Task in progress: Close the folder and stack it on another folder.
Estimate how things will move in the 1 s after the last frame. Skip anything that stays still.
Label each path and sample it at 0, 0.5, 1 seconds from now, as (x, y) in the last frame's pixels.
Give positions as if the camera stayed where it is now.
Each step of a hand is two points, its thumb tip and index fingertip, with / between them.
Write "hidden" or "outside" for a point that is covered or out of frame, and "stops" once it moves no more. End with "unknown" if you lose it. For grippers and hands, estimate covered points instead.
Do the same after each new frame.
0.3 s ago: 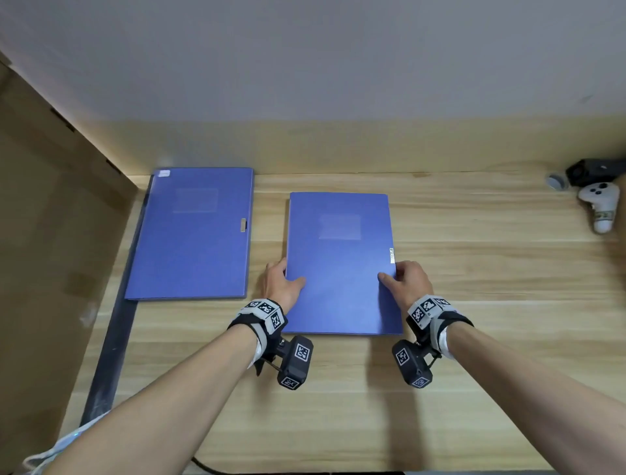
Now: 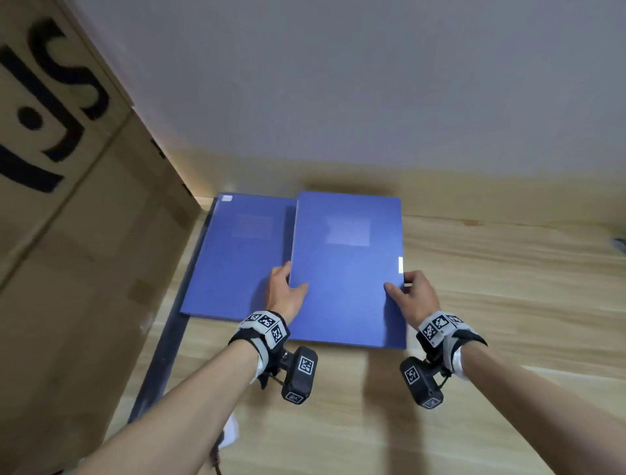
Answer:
blue plastic folder: (348, 265) (262, 247) (249, 251)
left hand: (304, 285)/(299, 267) (215, 257)/(212, 243) (206, 256)/(192, 244)
right hand: (386, 285)/(399, 284) (298, 265)/(312, 263) (283, 267)/(296, 263)

